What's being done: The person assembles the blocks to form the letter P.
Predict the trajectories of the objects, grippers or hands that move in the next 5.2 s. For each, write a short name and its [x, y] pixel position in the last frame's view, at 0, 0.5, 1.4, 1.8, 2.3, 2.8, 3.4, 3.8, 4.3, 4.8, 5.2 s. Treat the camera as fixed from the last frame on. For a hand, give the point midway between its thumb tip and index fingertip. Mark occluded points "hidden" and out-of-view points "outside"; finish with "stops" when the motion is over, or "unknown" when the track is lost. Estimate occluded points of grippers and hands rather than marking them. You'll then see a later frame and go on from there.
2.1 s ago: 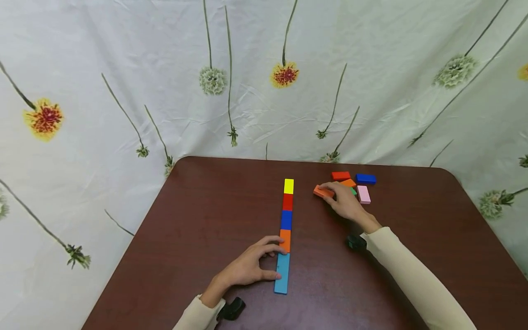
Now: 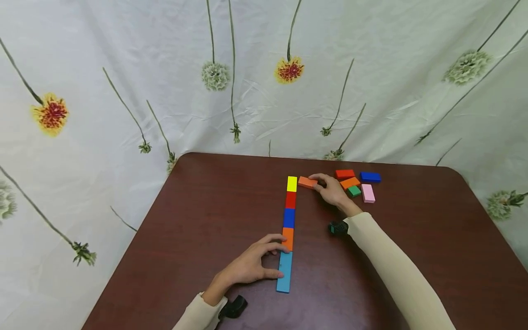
red block: [345, 173] [345, 173] [345, 171] [346, 172] [346, 175] [343, 174] [330, 187] [327, 186] stops
right hand: [300, 181] [304, 178] [331, 172] [333, 174] [335, 176] [332, 175] [319, 187] [315, 186] [308, 183] stops

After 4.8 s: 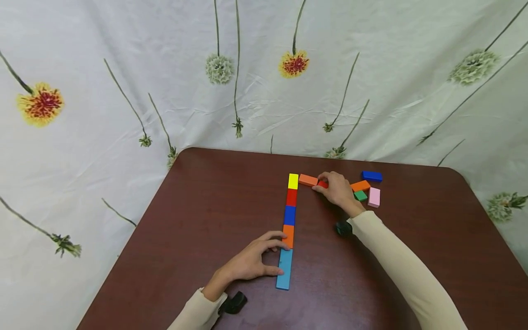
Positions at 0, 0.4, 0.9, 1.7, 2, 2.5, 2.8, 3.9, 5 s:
bright orange block: [361, 186] [361, 186] [361, 186] [361, 186] [359, 185] [363, 185] [364, 185] [347, 202] [340, 204]
right hand: [306, 183] [306, 181] [307, 181] [340, 183] [350, 187] [350, 187] [353, 185] [334, 200] [328, 203]

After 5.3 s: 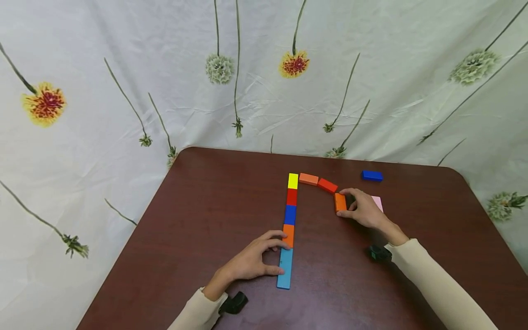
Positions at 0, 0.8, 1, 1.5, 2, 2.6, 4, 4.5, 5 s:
pink block: [377, 203] [377, 203] [377, 203] [376, 205] [376, 209] [374, 220] [344, 222] [341, 220] [337, 218]
right hand: [329, 203] [333, 200] [341, 202] [360, 205] [362, 209] [362, 219] [335, 222] [334, 223] [332, 220]

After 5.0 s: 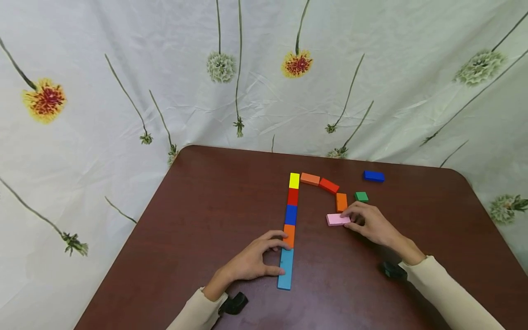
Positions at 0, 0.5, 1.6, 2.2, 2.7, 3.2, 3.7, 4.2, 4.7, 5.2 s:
dark blue block: [374, 176] [374, 176] [374, 176] [373, 177] [377, 180] [377, 183] [358, 189] [334, 203] [320, 212] [317, 213]
right hand: [333, 221] [331, 220] [362, 183] [362, 180] [367, 183] [367, 185] [348, 192] [326, 207] [311, 216] [308, 216]

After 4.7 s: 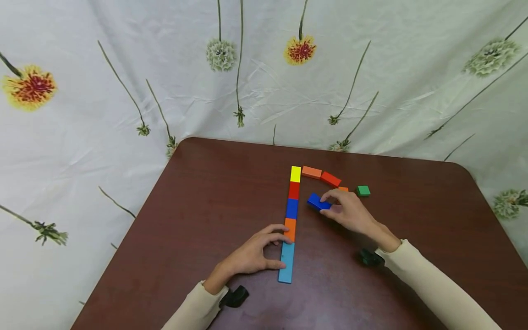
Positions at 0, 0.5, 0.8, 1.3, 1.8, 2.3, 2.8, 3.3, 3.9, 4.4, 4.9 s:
right hand: [310, 207] [307, 207] [307, 209] [314, 209] [312, 209] [315, 211] [319, 213] [314, 215] [326, 206] [337, 209] [340, 202]

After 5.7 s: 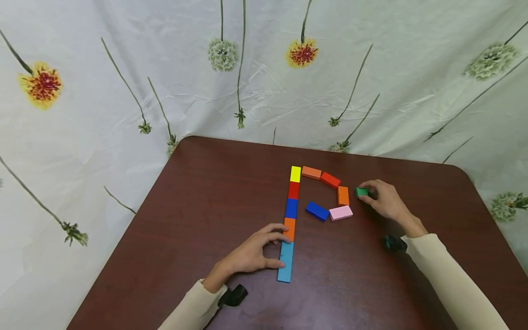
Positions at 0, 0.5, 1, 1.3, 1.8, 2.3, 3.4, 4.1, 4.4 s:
small green block: [362, 192] [361, 192] [336, 191] [321, 197] [306, 197] [306, 202] stops
right hand: [350, 192] [348, 191] [322, 191] [308, 196] [292, 197] [292, 202] [301, 209] [301, 210] [312, 211]

